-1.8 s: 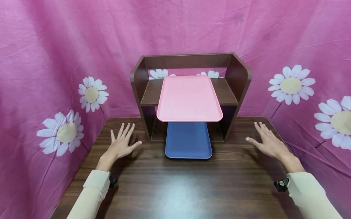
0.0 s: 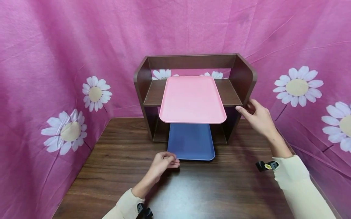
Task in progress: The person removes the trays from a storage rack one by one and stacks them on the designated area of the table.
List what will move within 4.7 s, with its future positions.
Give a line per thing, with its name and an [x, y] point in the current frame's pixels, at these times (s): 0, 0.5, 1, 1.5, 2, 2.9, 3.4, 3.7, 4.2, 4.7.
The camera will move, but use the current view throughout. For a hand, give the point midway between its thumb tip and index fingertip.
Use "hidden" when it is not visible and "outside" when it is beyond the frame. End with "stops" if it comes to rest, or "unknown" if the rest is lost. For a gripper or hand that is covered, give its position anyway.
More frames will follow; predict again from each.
left hand: [178, 159] [185, 163] [187, 161] [184, 155] [181, 155] [176, 152] [172, 148] [166, 145] [159, 143] [156, 144]

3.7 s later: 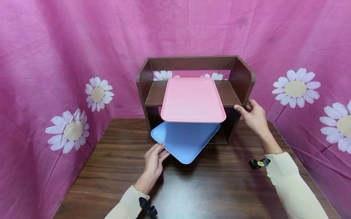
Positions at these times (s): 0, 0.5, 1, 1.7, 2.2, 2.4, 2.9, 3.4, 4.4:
blue plastic tray: [189, 133] [187, 135] [188, 140] [190, 148] [189, 152] [189, 154] [190, 160] [191, 166] [192, 171]
left hand: [167, 145] [160, 143] [157, 144] [155, 144] [154, 146] [153, 147] [156, 151] [159, 156] [162, 161]

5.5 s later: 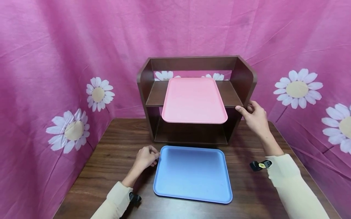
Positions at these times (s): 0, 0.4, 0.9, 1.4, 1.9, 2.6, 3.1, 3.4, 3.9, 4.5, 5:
pink plastic tray: [194, 99] [194, 99] [194, 99] [194, 99] [194, 99] [193, 99] [189, 100] [188, 100] stops
left hand: [161, 156] [165, 144] [177, 131] [186, 125] [190, 121] [188, 116] [182, 115] [180, 118] [177, 118] [174, 119] [169, 119]

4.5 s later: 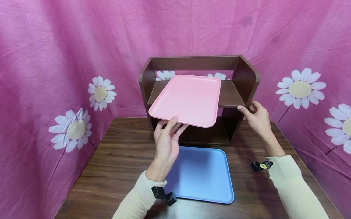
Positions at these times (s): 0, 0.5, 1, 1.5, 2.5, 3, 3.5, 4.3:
pink plastic tray: [189, 99] [187, 100] [186, 100] [187, 100] [197, 101] [200, 105] [199, 111] [198, 128]
left hand: [176, 119] [170, 119] [165, 117] [160, 113] [153, 107] [152, 107] [151, 109] [152, 120]
right hand: [247, 104] [247, 104] [247, 104] [247, 104] [249, 105] [253, 109] [256, 107] [250, 105]

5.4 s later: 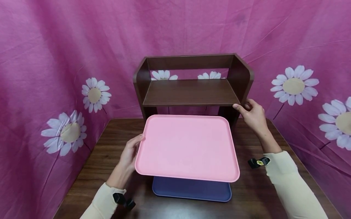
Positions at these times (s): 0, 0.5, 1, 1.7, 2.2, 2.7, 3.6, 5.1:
pink plastic tray: [188, 147] [187, 152] [188, 159] [190, 167] [191, 168] [191, 170] stops
left hand: [146, 139] [148, 145] [151, 153] [155, 160] [158, 161] [160, 163] [162, 167] [150, 146]
right hand: [242, 103] [242, 103] [243, 103] [243, 103] [242, 103] [242, 103] [242, 103] [255, 115]

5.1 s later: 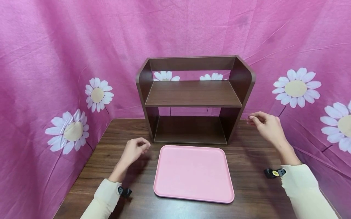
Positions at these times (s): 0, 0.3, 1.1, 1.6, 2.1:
left hand: [152, 146] [145, 133] [142, 133] [142, 135] [139, 136]
right hand: [256, 116] [259, 121] [262, 132] stops

